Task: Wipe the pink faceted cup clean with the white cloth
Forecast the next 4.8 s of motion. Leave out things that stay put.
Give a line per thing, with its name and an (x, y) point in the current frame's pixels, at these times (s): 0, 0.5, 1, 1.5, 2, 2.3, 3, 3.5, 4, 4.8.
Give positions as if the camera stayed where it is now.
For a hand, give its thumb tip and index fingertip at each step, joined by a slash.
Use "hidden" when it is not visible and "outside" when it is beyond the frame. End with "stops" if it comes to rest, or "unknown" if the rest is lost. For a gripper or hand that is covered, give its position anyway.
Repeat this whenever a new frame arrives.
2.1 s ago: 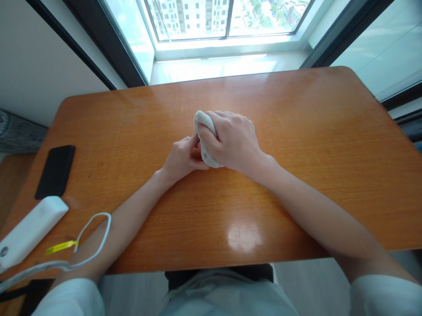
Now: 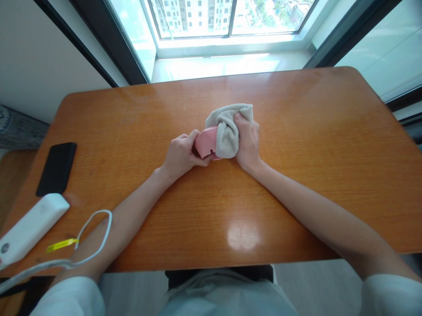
white cloth: (228, 130) (212, 138) (206, 140) (213, 134) (220, 131) (224, 129) (231, 131) (220, 133) (207, 142) (216, 134)
left hand: (214, 158)/(202, 144) (218, 164)/(217, 139) (214, 160)/(204, 147) (211, 158)/(203, 145) (212, 157)/(203, 146) (215, 155)/(200, 145) (217, 156)/(200, 143) (210, 161)/(214, 142) (215, 161)/(210, 142) (212, 157)/(204, 142)
right hand: (238, 112)/(225, 130) (210, 130)/(210, 136) (204, 130)/(206, 134) (213, 120)/(211, 134) (224, 110)/(222, 132) (234, 109)/(223, 128) (248, 109)/(229, 127) (226, 117)/(218, 128) (207, 133)/(208, 135) (222, 115)/(219, 132)

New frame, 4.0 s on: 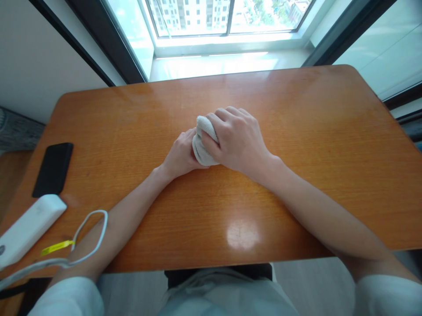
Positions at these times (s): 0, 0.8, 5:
white cloth: (204, 141) (213, 133) (225, 129)
left hand: (212, 160)/(208, 142) (210, 156)/(202, 141) (199, 172)/(202, 155)
right hand: (204, 132)/(205, 134) (218, 114)/(216, 131) (245, 105)/(233, 123)

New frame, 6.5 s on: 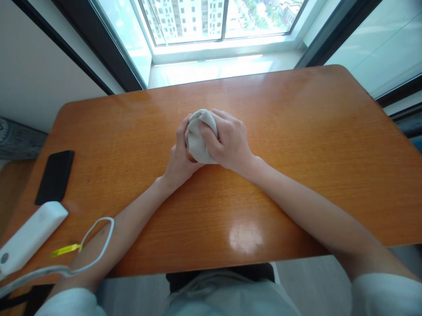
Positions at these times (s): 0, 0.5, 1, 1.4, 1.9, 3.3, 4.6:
white cloth: (200, 137) (215, 133) (213, 133) (212, 134) (199, 145) (221, 133) (203, 143)
left hand: (215, 156)/(191, 117) (214, 159)/(194, 118) (211, 157)/(197, 124) (211, 158)/(199, 142) (215, 158)/(198, 145) (207, 154)/(197, 136) (210, 151)/(195, 147)
right hand: (199, 122)/(201, 135) (227, 108)/(226, 129) unknown

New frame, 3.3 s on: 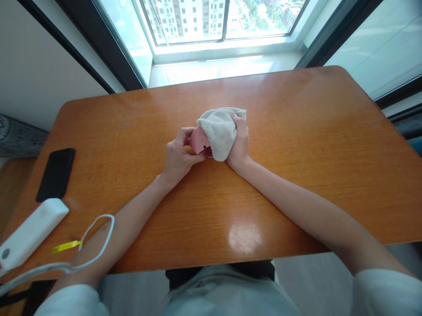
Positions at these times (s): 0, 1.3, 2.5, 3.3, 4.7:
white cloth: (221, 132) (203, 141) hidden (199, 145) hidden
left hand: (207, 152)/(198, 135) (210, 149)/(195, 146) (209, 155)/(196, 144) (206, 151)/(199, 148) (205, 156)/(197, 145)
right hand: (239, 107)/(225, 125) (201, 127)/(202, 138) unknown

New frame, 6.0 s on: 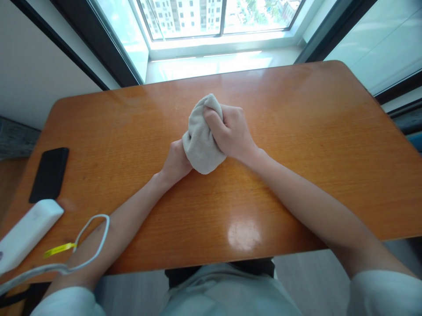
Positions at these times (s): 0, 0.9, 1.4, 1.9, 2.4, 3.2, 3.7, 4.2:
white cloth: (204, 136) (214, 134) (210, 135) (194, 141) (205, 140) (199, 134) (198, 128) (204, 126)
left hand: (202, 150)/(194, 153) (213, 158)/(193, 147) (209, 153)/(197, 142) (203, 147)/(194, 142) (205, 147)/(193, 138) (189, 133)/(185, 135) (188, 131)/(184, 133) (185, 130)/(181, 125)
right hand: (201, 107)/(215, 128) (230, 99)/(224, 120) (223, 102)/(229, 126) (194, 123)/(199, 135) (222, 113)/(216, 132) (219, 116)/(206, 128) (219, 110)/(210, 124) (221, 105)/(218, 121)

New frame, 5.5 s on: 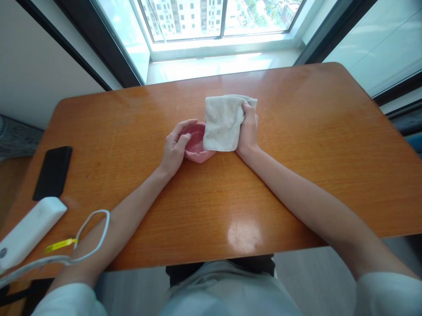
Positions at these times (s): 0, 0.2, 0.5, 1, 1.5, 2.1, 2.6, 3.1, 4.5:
white cloth: (226, 123) (228, 138) (232, 198) (209, 208) (210, 208) (210, 198) (229, 203) (210, 198) (212, 201)
left hand: (191, 133)/(197, 124) (191, 134)/(196, 126) (192, 137)/(198, 131) (192, 139)/(197, 138) (200, 177)/(200, 176) (216, 231)/(217, 221) (189, 219)/(194, 212) (168, 215)/(172, 213) (164, 225)/(174, 217)
right hand: (247, 98)/(235, 111) (253, 116)/(240, 128) (244, 169)/(237, 182) (229, 181)/(227, 163) (222, 184)/(216, 181) (230, 213)/(210, 206) (291, 182)/(285, 184) (240, 217)/(236, 208) (265, 228)/(253, 221)

